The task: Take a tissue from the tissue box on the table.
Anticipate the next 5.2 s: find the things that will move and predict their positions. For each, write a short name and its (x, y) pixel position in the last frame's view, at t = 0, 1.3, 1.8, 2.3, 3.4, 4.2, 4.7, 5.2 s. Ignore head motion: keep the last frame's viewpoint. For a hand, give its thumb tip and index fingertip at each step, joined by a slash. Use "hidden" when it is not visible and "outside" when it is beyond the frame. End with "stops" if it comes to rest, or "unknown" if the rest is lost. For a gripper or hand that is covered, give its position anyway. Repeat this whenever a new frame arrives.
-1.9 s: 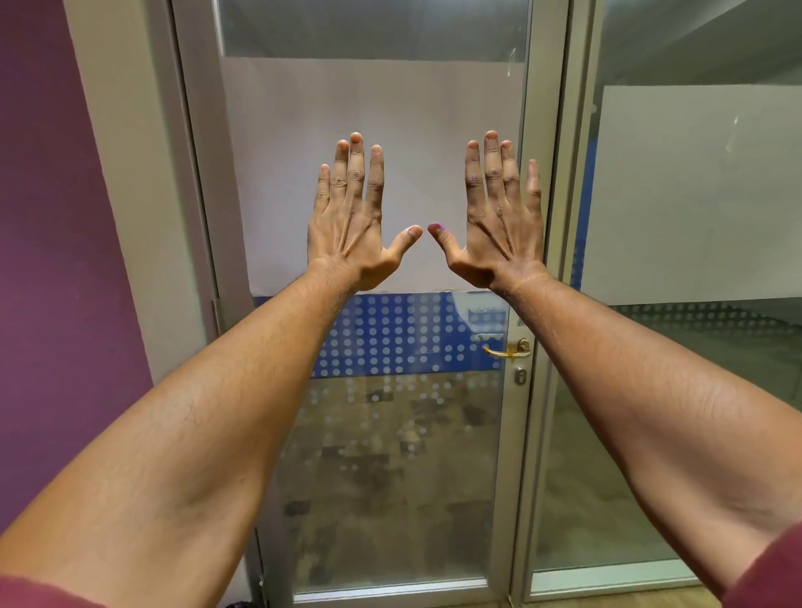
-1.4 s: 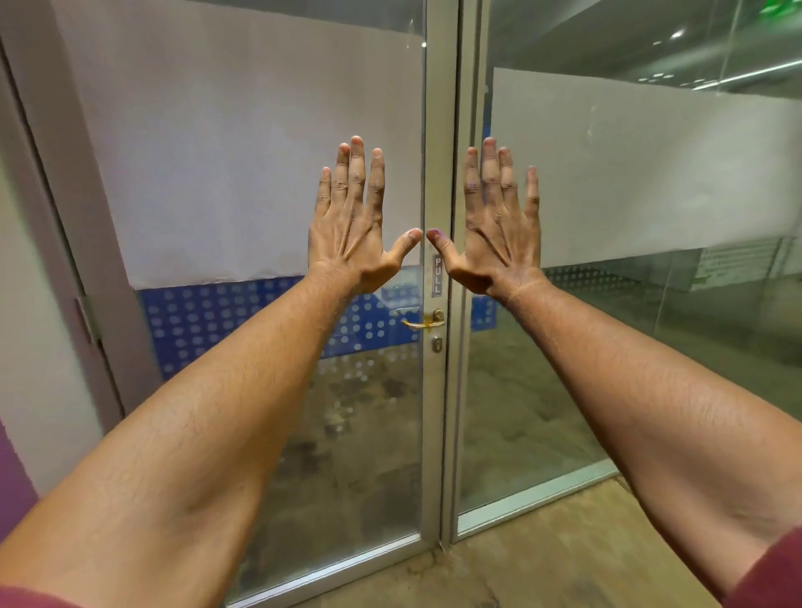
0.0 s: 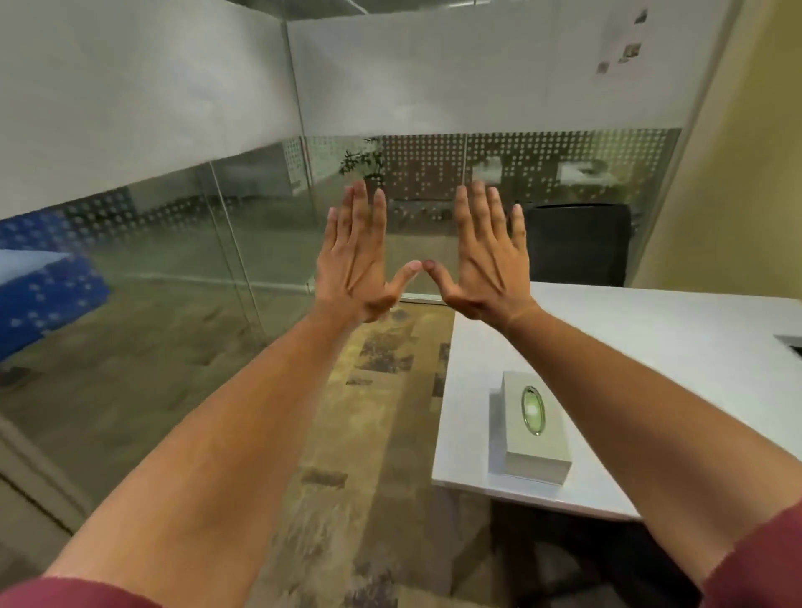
white tissue: hidden hidden (534, 407) hidden (541, 385) (552, 334) (573, 352) (573, 360)
left hand: (416, 257)/(369, 187) (540, 406)/(517, 355) (548, 434)/(520, 388) (546, 436)/(520, 386) (553, 429)/(520, 386) (554, 431)/(523, 378) (553, 432)/(520, 386) (542, 409)/(523, 385)
right hand: (428, 257)/(464, 192) (547, 391)/(564, 358) (541, 417)/(540, 416) (537, 410)/(539, 411) (560, 378)/(555, 375) (580, 331)/(577, 320) (590, 323)/(581, 327) (592, 323)/(582, 326)

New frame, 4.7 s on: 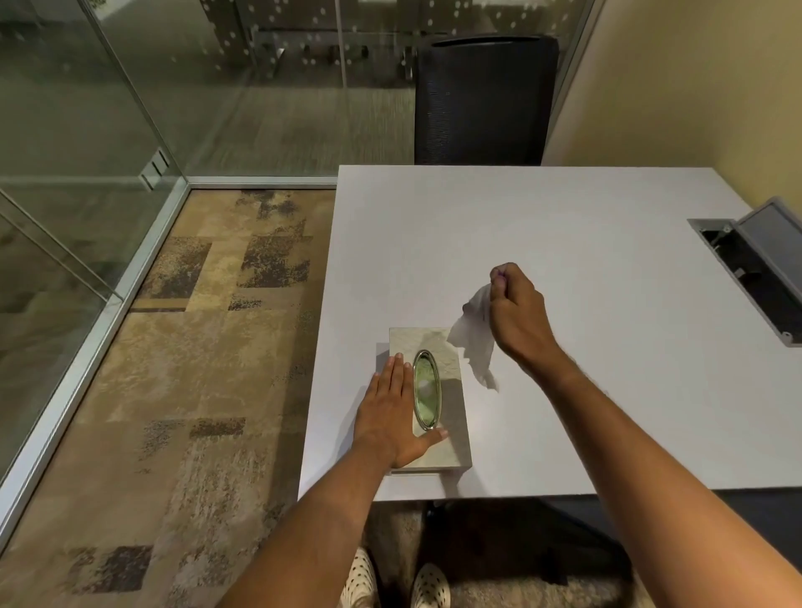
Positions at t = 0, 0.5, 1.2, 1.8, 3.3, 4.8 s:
white tissue: (475, 332) (476, 344) (472, 327) (446, 319) (443, 314) (224, 289)
left hand: (449, 426)/(407, 359) (435, 400)/(411, 358) (458, 321)/(455, 321) (434, 305)/(438, 308) (431, 304)/(435, 305) (204, 369)/(74, 283)
right hand: (501, 279)/(488, 287) (505, 279)/(490, 284) (498, 256)/(483, 261) (459, 312)/(450, 315) (422, 325)/(424, 298) (237, 329)/(232, 265)

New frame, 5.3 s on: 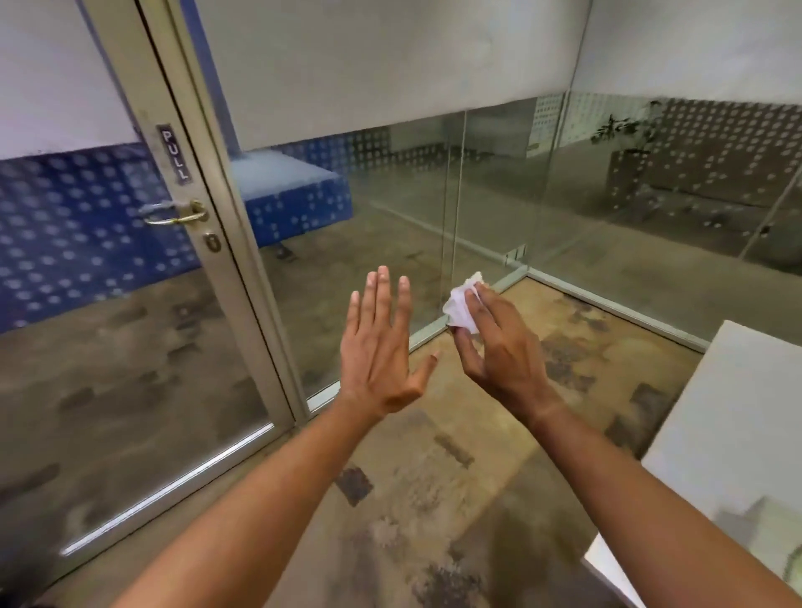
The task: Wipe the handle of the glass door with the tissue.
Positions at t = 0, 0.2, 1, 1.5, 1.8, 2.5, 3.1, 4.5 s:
white tissue: (464, 305) (370, 293) (207, 234) (172, 216) (151, 206) (141, 220) (149, 226) (184, 217)
left hand: (437, 344)/(399, 279) (347, 331)/(303, 272) (194, 268)/(141, 233) (145, 245)/(98, 215) (131, 233)/(91, 196) (119, 210)/(86, 170) (118, 195)/(89, 164) (122, 195)/(88, 165)
right hand: (460, 323)/(473, 291) (369, 310)/(378, 277) (213, 245)/(210, 220) (180, 227)/(171, 206) (156, 213)/(153, 201) (135, 215)/(140, 205) (153, 233)/(150, 223) (193, 227)/(175, 216)

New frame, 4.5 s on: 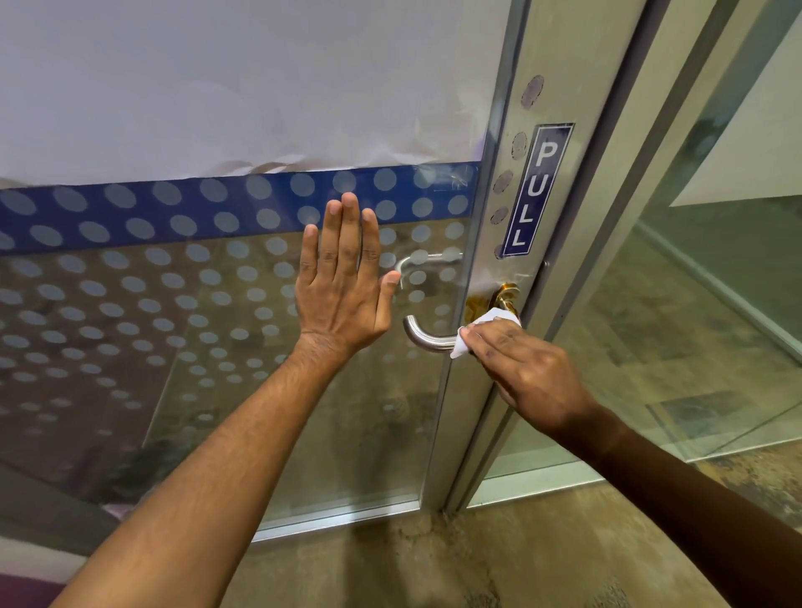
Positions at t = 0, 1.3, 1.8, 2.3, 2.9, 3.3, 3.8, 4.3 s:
white tissue: (481, 330) (544, 336) (503, 309) (519, 312) (493, 327) (527, 349) (509, 293) (494, 293)
left hand: (390, 263)/(359, 206) (393, 262)/(351, 198) (408, 250)/(368, 182) (412, 250)/(375, 184) (415, 251)/(372, 179) (415, 251)/(364, 176) (413, 251)/(368, 182) (416, 252)/(369, 182)
right hand: (490, 354)/(467, 328) (561, 327)/(552, 302) (518, 312)/(506, 298) (499, 307)/(500, 298) (510, 315)/(502, 307) (554, 319)/(556, 313) (514, 293)/(513, 276) (494, 304)/(491, 289)

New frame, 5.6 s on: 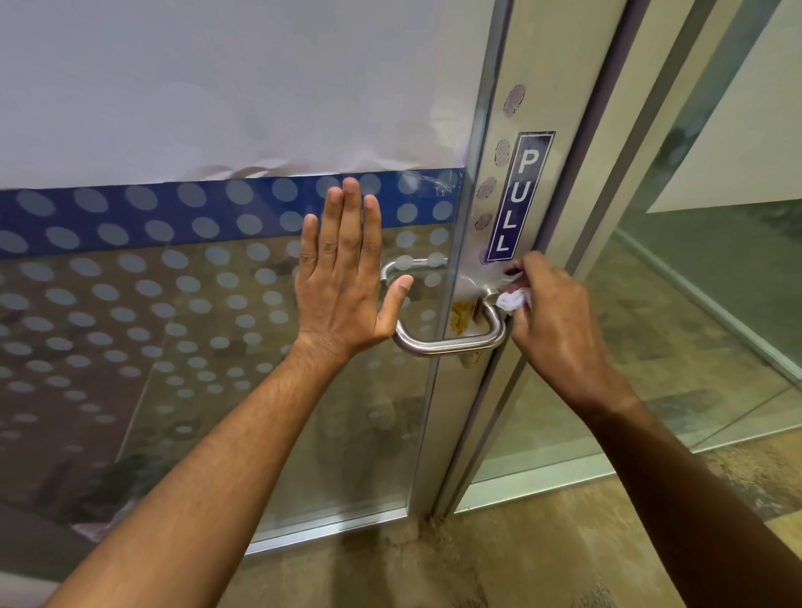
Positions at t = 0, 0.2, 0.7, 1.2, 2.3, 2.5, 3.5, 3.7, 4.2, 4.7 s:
white tissue: (511, 300) (502, 294) (482, 296) (509, 306) hidden hidden (470, 324) (466, 323) (485, 326) (501, 311)
right hand: (514, 296)/(507, 267) (505, 296)/(503, 282) (486, 303)/(484, 289) (501, 301)/(501, 291) (467, 325)/(472, 309) (478, 316)/(479, 309) (473, 332)/(484, 321) (472, 323)/(479, 316) (497, 323)/(510, 306) (506, 318)/(504, 301)

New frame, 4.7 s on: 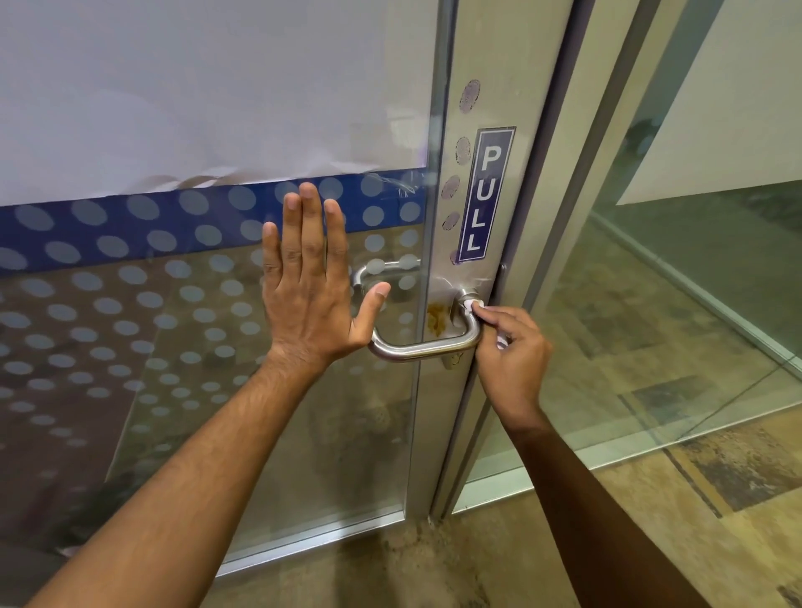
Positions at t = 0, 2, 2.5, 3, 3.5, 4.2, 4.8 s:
white tissue: (476, 311) (429, 324) (424, 315) (422, 320) (424, 326) (469, 347) (432, 327)
left hand: (380, 264)/(313, 194) (384, 284)/(342, 214) (387, 287)/(346, 215) stops
right hand: (482, 318)/(479, 301) (410, 358)/(429, 312) (408, 354)/(425, 312) (413, 361)/(425, 319) (440, 359)/(425, 324) (460, 355)/(458, 343) (423, 330)/(438, 319)

